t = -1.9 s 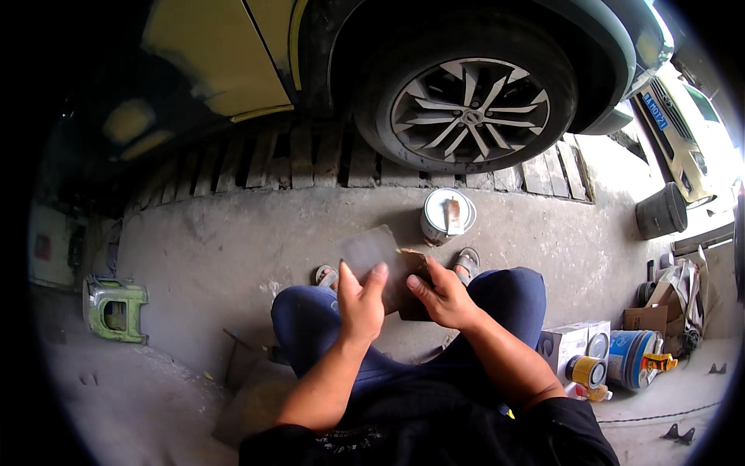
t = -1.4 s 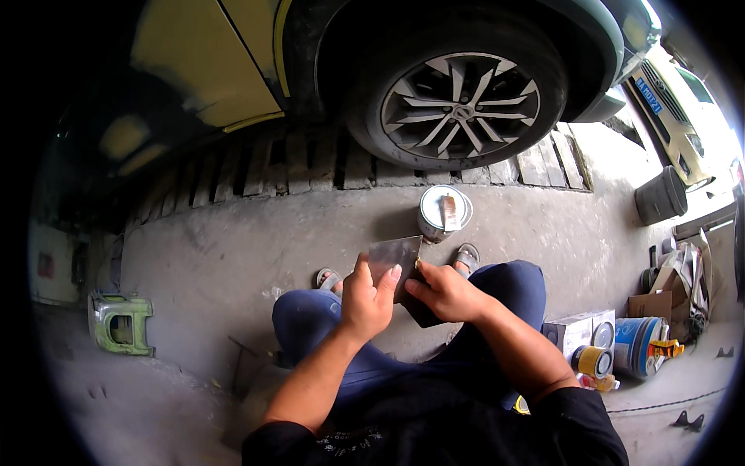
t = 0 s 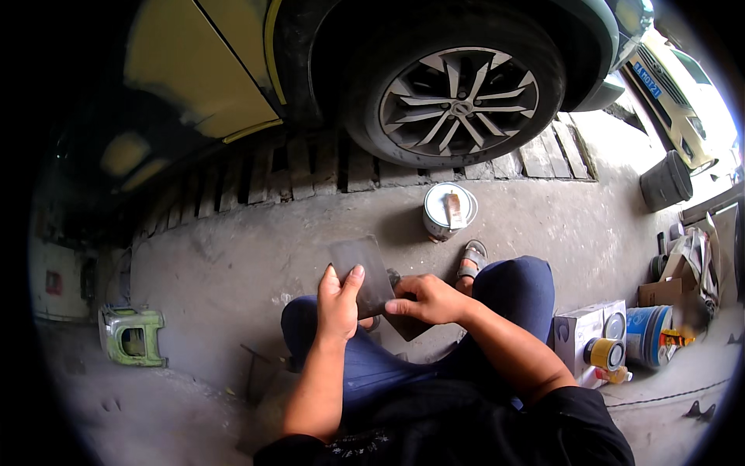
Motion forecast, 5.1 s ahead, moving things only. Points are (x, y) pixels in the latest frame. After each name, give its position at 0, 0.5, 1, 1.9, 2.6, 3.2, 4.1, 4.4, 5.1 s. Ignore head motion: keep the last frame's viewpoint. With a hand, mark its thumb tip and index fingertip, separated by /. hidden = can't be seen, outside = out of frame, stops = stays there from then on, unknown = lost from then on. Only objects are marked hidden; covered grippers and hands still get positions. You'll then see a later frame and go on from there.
smooth dark metal putty scraper: (363, 275) (376, 283) (372, 283) (361, 280) (327, 257) (374, 280) (350, 277) (338, 281) (369, 301)
stained metal putty scraper: (406, 312) (421, 246) (407, 249) (371, 228) (390, 279) (389, 245) (414, 269) (417, 273) (429, 293)
left hand: (358, 266)/(359, 260) (372, 274)/(376, 269) (353, 269)/(364, 273) (342, 275)/(350, 274) (298, 254)/(298, 252) (352, 267)/(361, 273) (342, 262)/(342, 262) (329, 248)/(342, 280) (384, 277)/(381, 281)
right hand: (390, 307)/(399, 300) (417, 233)/(425, 243) (398, 247)/(413, 247) (372, 248)/(377, 248) (382, 286)/(395, 283) (384, 271)/(394, 266) (412, 259)/(418, 261) (425, 276)/(410, 238) (421, 279)/(423, 273)

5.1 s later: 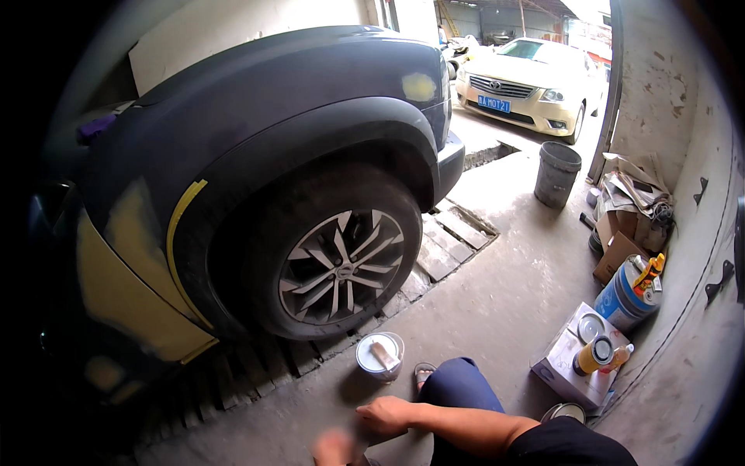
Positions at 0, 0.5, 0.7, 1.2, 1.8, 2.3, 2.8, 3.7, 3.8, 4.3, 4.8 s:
smooth dark metal putty scraper: (340, 455) (362, 458) (362, 460) outside outside outside outside (318, 454) (328, 444) (332, 434) (340, 429)
stained metal putty scraper: (378, 431) (377, 423) (377, 428) (388, 412) (391, 413) (370, 416) (368, 420) (364, 412) (363, 411) (358, 414) (358, 417)
left hand: (344, 434)/(344, 437) (351, 435)/(351, 436) (351, 434)/(353, 437) (334, 443)/(343, 446) outside outside outside (301, 447)/(308, 442) (312, 440)/(313, 435) (324, 426)/(314, 419) (336, 423)/(327, 420)
right hand: (365, 425)/(366, 419) (363, 412)/(367, 406) (367, 409)/(371, 404) (370, 400)/(368, 399) (372, 418)/(368, 401) (365, 405)/(363, 421) (364, 423)/(362, 424) (364, 412)/(352, 400) (363, 412)/(350, 396) (357, 421)/(344, 406) (358, 424)/(342, 407)

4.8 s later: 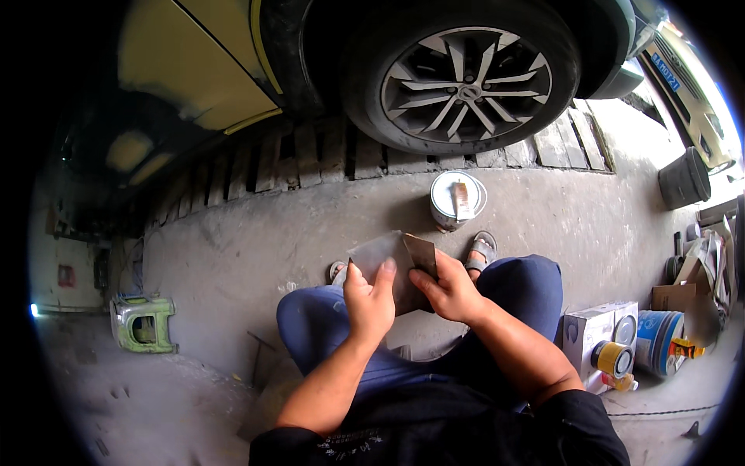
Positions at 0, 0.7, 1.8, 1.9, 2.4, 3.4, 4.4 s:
smooth dark metal putty scraper: (390, 271) (368, 261) (376, 269) (377, 268) (344, 250) (391, 284) (388, 289)
left hand: (390, 262)/(381, 252) (366, 246)/(360, 237) (381, 267)/(375, 262) (381, 266)/(375, 261) (341, 235)/(334, 227) (393, 275)/(381, 272) (381, 255)/(379, 270)
right hand: (414, 274)/(409, 244) (413, 282)/(409, 244) (407, 298)/(404, 258) (406, 301)/(404, 261) (428, 277)/(421, 252) (409, 265)/(419, 269) (412, 271)/(419, 268)

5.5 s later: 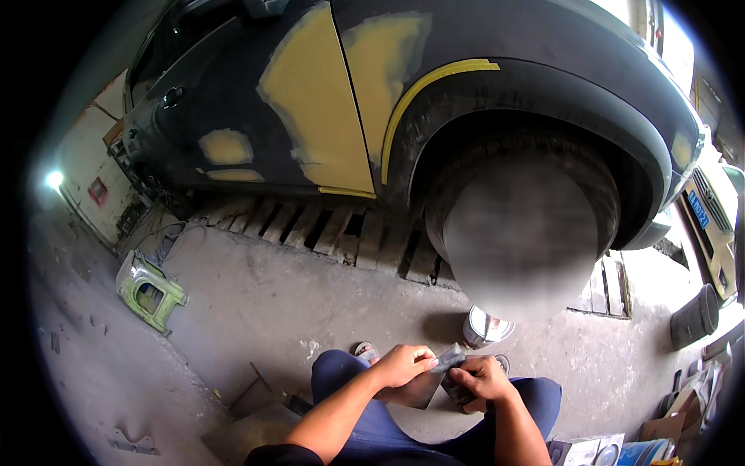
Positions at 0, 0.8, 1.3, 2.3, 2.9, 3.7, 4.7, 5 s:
smooth dark metal putty scraper: (414, 387) (414, 388) (423, 386) (447, 366) (445, 372) (443, 308) (440, 315) (431, 305)
stained metal putty scraper: (456, 375) (466, 356) (451, 360) (426, 334) (436, 334) (445, 286) (446, 295) (439, 289)
left hand: (435, 363)/(431, 362) (433, 363)/(425, 365) (440, 358)/(439, 365) (420, 337)/(433, 315) (416, 336)/(450, 326) (427, 282)/(456, 289) (428, 289)/(453, 299) (417, 276)/(447, 285)
right hand: (454, 374)/(457, 375) (464, 358)/(471, 352) (464, 349)/(473, 329) (449, 356)/(456, 339) (451, 357)/(454, 341) (452, 319)/(453, 296) (447, 316)/(449, 297) (440, 320)/(439, 297)

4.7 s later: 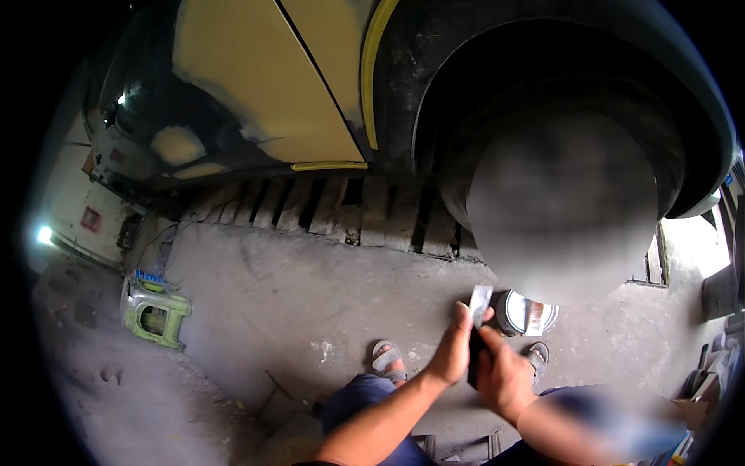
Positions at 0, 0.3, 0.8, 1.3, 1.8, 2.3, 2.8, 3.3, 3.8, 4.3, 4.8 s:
smooth dark metal putty scraper: (476, 356) (462, 346) (466, 347) (471, 346) (470, 341) stops
left hand: (455, 309)/(489, 311) (438, 300)/(482, 299) (442, 307)/(486, 303) (446, 310)/(491, 310) (440, 308)/(489, 306) (438, 306)/(485, 301) (429, 303)/(475, 298) (435, 303)/(480, 299) (436, 303)/(479, 297) (448, 307)/(486, 301) (449, 310)/(479, 296)
right hand: (485, 354)/(488, 330) (476, 363)/(474, 335) (478, 358)/(477, 330) (486, 351)/(486, 322) (485, 345)/(486, 314) (485, 344)/(486, 313) (482, 344)/(484, 310) (484, 344)/(485, 309) (481, 347)/(484, 312) (482, 340)/(492, 306) (477, 347)/(488, 311)

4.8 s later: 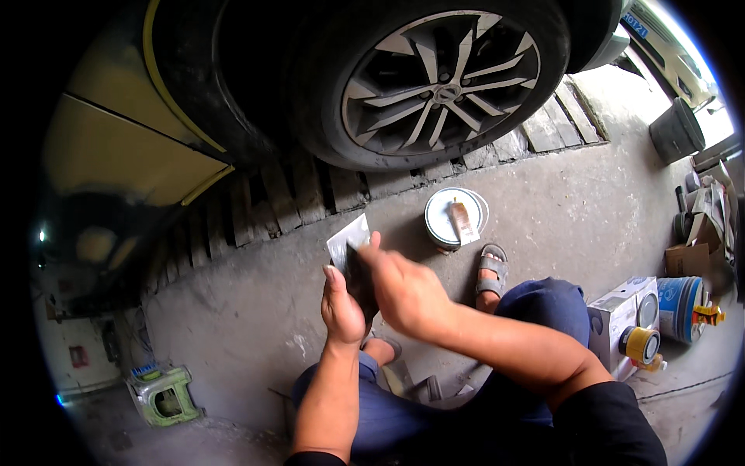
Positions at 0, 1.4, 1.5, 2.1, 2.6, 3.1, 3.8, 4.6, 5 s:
smooth dark metal putty scraper: (361, 282) (359, 274) (357, 281) (355, 288) (354, 291) (428, 208) (395, 250) (393, 272) (389, 274)
stained metal putty scraper: (348, 246) (363, 232) (358, 240) (359, 247) (359, 250) (374, 281) (395, 304) (339, 270) (352, 275)
left hand: (321, 266)/(360, 235) (322, 265)/(369, 237) (319, 269)/(368, 241) (324, 267)/(374, 243) (320, 266)/(379, 246) (350, 265)/(380, 252) (382, 275)/(384, 280) (334, 260)/(334, 240) (363, 273)/(350, 249)
right hand: (378, 288)/(363, 249) (381, 271)/(363, 235) (379, 291)/(361, 257) (377, 285)/(364, 255) (373, 292)/(364, 261) (424, 189)/(434, 162) (395, 273)/(397, 263) (393, 260)/(388, 238) (391, 264)/(388, 237)

